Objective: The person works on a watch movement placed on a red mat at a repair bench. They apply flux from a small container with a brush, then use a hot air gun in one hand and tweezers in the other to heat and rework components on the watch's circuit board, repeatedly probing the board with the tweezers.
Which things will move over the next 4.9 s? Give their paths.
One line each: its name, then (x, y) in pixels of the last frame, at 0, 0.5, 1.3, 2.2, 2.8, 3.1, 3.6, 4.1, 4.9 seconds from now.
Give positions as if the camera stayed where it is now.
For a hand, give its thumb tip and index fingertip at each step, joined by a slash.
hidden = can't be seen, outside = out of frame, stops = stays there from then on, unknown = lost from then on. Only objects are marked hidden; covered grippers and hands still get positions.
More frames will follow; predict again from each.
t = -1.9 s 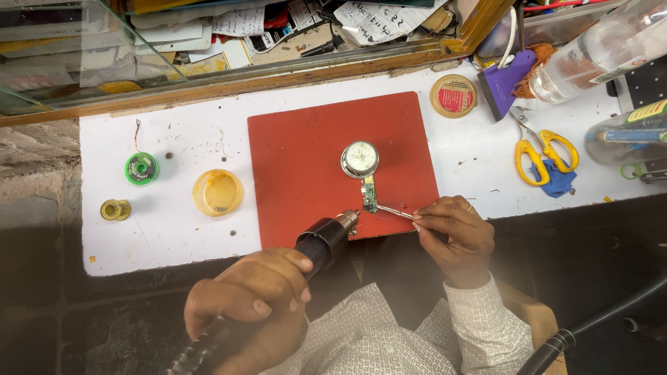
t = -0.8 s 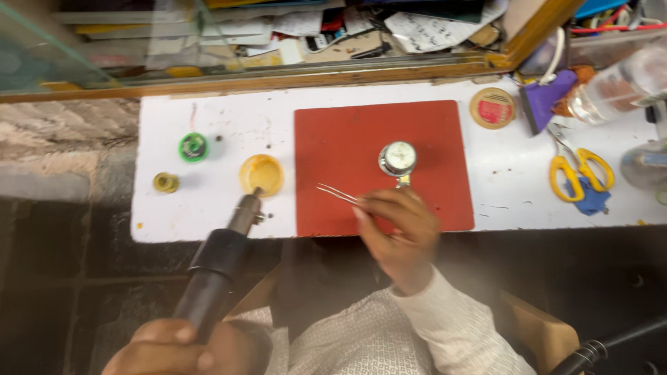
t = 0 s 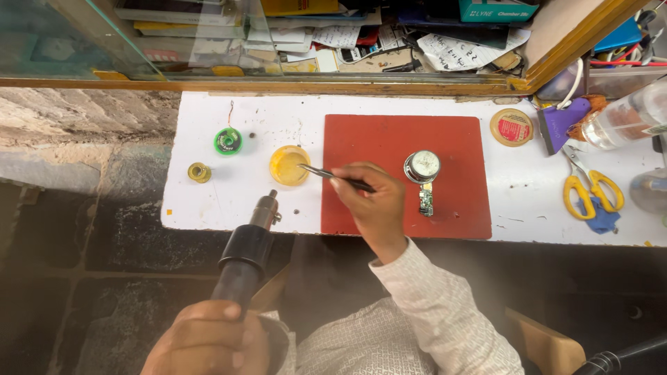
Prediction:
left hand: (245, 339)/(221, 355) (296, 331)/(256, 329) (309, 325)/(341, 288) (305, 324)/(340, 289) (297, 294)/(352, 276) (391, 251)/(362, 251) (363, 253)/(357, 251) (332, 270)/(355, 251) (364, 257)/(360, 250)
right hand: (336, 182)/(335, 172) (430, 226)/(437, 216) (461, 243)/(463, 235) (460, 243)/(459, 236) (474, 242)/(475, 236) (469, 246)/(472, 240) (459, 243)/(460, 237) stops

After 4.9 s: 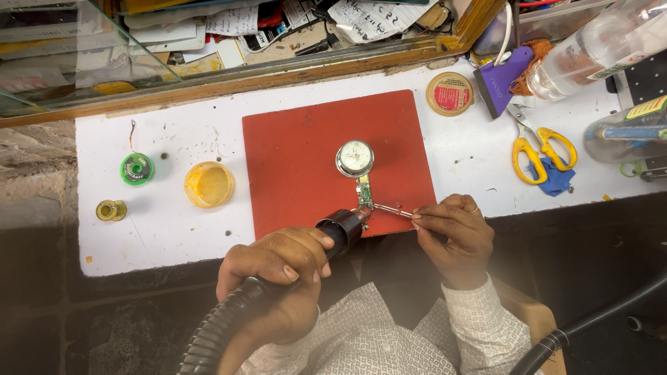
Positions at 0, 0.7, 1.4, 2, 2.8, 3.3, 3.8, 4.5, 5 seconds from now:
left hand: (277, 285)/(282, 271) (253, 296)/(281, 263) (230, 309)/(277, 265) (241, 306)/(281, 263) (238, 309)/(281, 265) (217, 362)/(194, 356) (145, 357)/(154, 362) (166, 350)/outside outside
right hand: (417, 220)/(417, 217) (417, 217)/(417, 215) (417, 217)/(417, 215) (419, 216)/(419, 216) (419, 215)/(421, 216) (452, 214)/(455, 208) (434, 225)/(436, 217) (422, 222)/(409, 223) (235, 178)/(233, 173)

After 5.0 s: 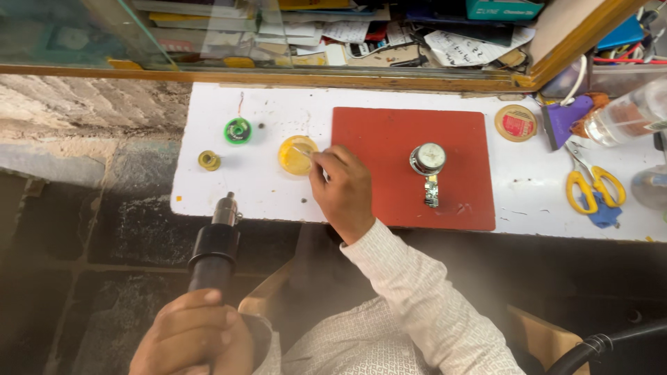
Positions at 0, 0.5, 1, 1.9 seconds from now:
left hand: (231, 327)/(206, 342) (237, 359)/(212, 350) (241, 350)/(216, 345) (282, 319)/(278, 332)
right hand: (314, 162)/(315, 157) (304, 162)/(302, 158) (305, 158)/(300, 149) (472, 226)/(481, 218)

